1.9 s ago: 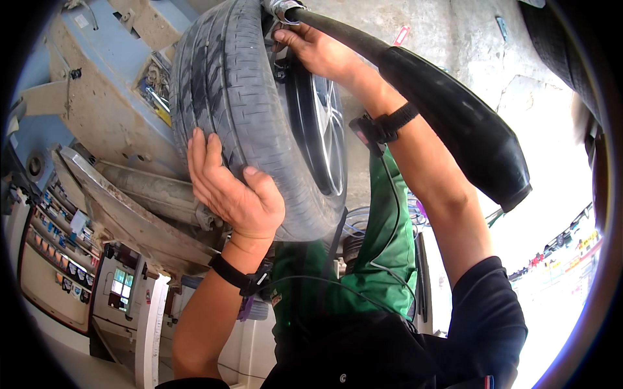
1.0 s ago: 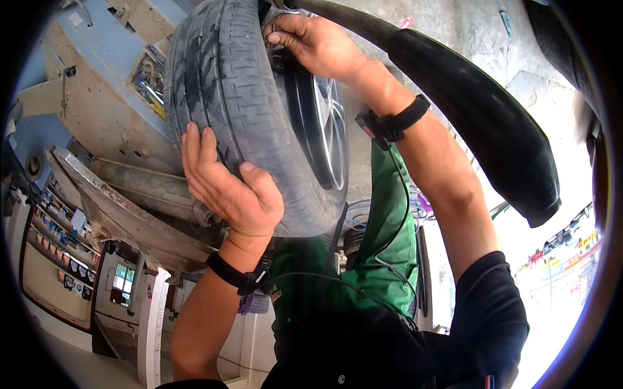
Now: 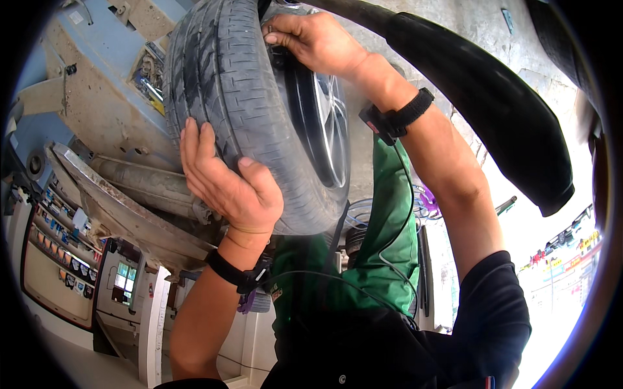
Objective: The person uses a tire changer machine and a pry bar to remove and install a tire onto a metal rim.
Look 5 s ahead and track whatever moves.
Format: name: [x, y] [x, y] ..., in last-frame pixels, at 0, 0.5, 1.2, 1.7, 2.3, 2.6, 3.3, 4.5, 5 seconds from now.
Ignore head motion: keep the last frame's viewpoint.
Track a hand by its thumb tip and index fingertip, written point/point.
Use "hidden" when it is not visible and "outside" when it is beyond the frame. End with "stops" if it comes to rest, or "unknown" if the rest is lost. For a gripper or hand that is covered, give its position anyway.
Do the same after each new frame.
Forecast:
car tire on alloy rim: [259, 115] [259, 116] [264, 111] [275, 123] [281, 126] [283, 129] [285, 130] [281, 125] [284, 120]
right hand: [266, 41]/[266, 32] [267, 37]/[266, 29] [275, 50]/[269, 42] [267, 44]/[264, 33] [272, 42]/[275, 38] [274, 51]/[271, 46] [279, 47]/[276, 40] [275, 31]/[275, 26] [273, 41]/[269, 36]

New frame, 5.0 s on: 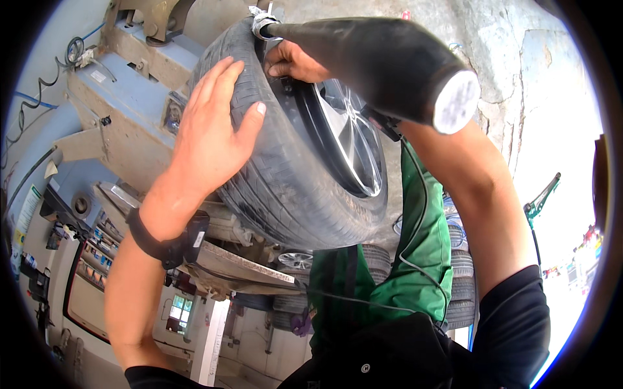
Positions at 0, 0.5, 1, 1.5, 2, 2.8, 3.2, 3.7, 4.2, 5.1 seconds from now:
car tire on alloy rim: [290, 141] [297, 144] [294, 144] [275, 138] [268, 147] [266, 144] stops
left hand: [254, 109]/[237, 71] [268, 113]/[272, 83] [262, 108]/[272, 84] [395, 141]/[373, 137] [326, 87]/[273, 95] [316, 78]/[258, 80] [314, 76]/[260, 79] [314, 74]/[260, 82] [316, 76]/[269, 80] [316, 77]/[263, 79]
right hand: [273, 73]/[270, 69] [272, 75]/[269, 70] [274, 75]/[270, 69] [271, 73]/[272, 68] [264, 80]/[265, 76] [266, 77]/[268, 75] [271, 82]/[270, 80] [270, 83]/[268, 81] [273, 87]/[271, 84] [265, 79]/[268, 74]

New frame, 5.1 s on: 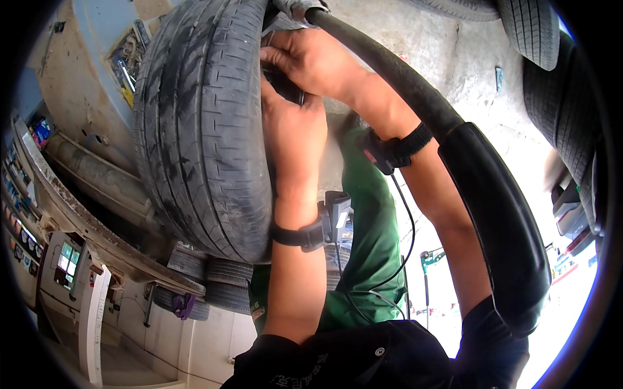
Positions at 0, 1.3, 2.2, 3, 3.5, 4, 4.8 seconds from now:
right hand: [258, 58]/[261, 54] [257, 50]/[261, 47] [261, 57]/[269, 61] [258, 49]/[258, 45] [259, 56]/[255, 45] [272, 47]/[275, 44] [265, 52]/[262, 49]

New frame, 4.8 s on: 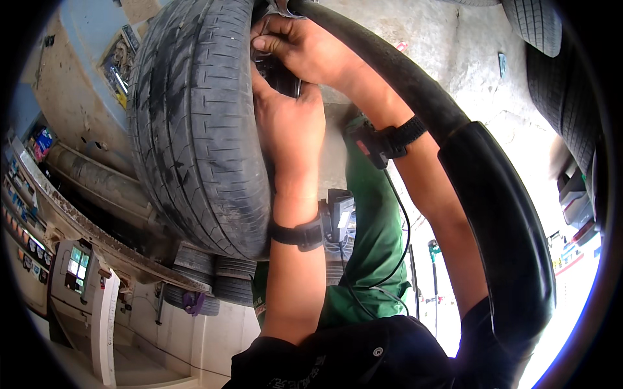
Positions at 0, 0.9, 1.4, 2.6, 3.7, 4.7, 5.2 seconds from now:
car tire on alloy rim: [214, 126] [259, 120] [266, 143] [237, 141] [235, 139] [238, 141] [236, 135]
small black tire pressure sensor: [266, 69] [266, 69] [266, 69] [266, 69] [266, 69] [273, 66] [359, 115]
left hand: [310, 75]/[243, 55] [330, 218]/[302, 163] [224, 179]/[200, 134] [233, 175]/[216, 135] [238, 175]/[215, 135] [241, 176]/[219, 135] [242, 175]/[221, 134]
right hand: [257, 46]/[254, 44] [259, 66]/[240, 62] [252, 62]/[238, 56] [412, 86]/[379, 97] [312, 36]/[298, 32] [295, 48]/[285, 41] [384, 89]/[369, 75]

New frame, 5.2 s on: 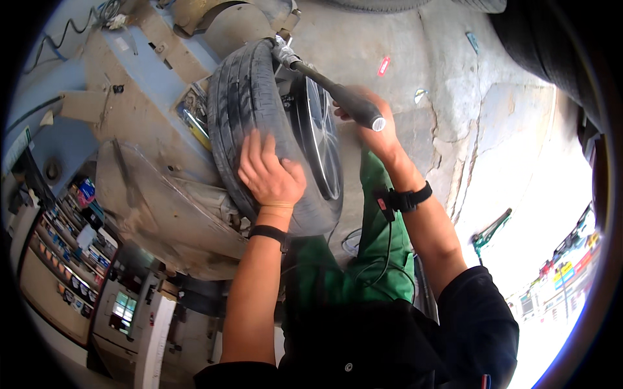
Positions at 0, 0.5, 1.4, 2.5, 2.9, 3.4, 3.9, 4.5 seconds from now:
car tire on alloy rim: [276, 136] [281, 141] [292, 151] [302, 149] [297, 178] [311, 203] [303, 246] [315, 218]
bead breaker lever with black handle: [331, 88] [304, 63] [348, 35] [405, 15] [405, 9] outside stops
small black tire pressure sensor: [339, 112] hidden hidden hidden hidden [357, 187] [284, 235] [230, 136]
left hand: [283, 159]/[268, 136] [281, 158]/[267, 135] [284, 154]/[274, 134] [324, 194]/[312, 176] [332, 250]/[323, 244] [343, 260]/[338, 259] [313, 245]/[290, 243] [311, 253]/[290, 246]
right hand: [349, 94]/[342, 89] [318, 72]/[319, 67] [388, 11]/[388, 9] [465, 10]/[462, 15] [467, 1]/[466, 3] [365, 174]/[360, 166] [295, 223]/[288, 211] [237, 139]/[228, 120]

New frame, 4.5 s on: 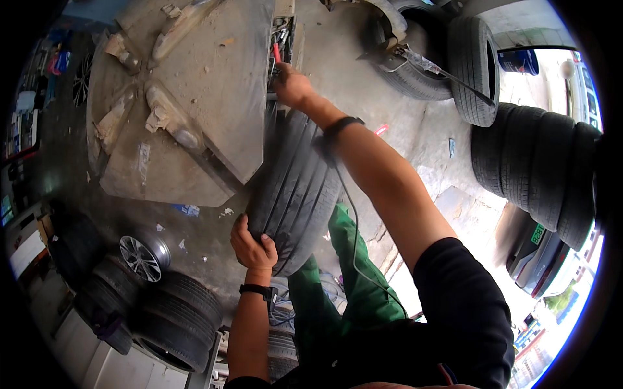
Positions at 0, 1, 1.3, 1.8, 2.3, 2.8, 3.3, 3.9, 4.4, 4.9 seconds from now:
car tire on alloy rim: [294, 193] [262, 250] [243, 251] [240, 273] [278, 251] [332, 211] [347, 170] [343, 148] [339, 154] [354, 136]
left hand: [265, 234]/[244, 215] [253, 299]/[240, 287] [275, 303]/[265, 299] [223, 284]/[200, 262] [282, 263]/[249, 242] [356, 235]/[316, 224] [325, 228]/[307, 221] [303, 183]/[311, 182] [313, 185]/[323, 194] [320, 188]/[318, 191]
right hand: [276, 80]/[278, 64] [292, 239]/[308, 234] [232, 256]/[265, 240] [241, 288]/[242, 266] [333, 256]/[326, 267] [365, 248]/[377, 234] [415, 175]/[407, 169] [406, 125]/[397, 139] [409, 164]/[399, 175] [419, 139]/[398, 142]

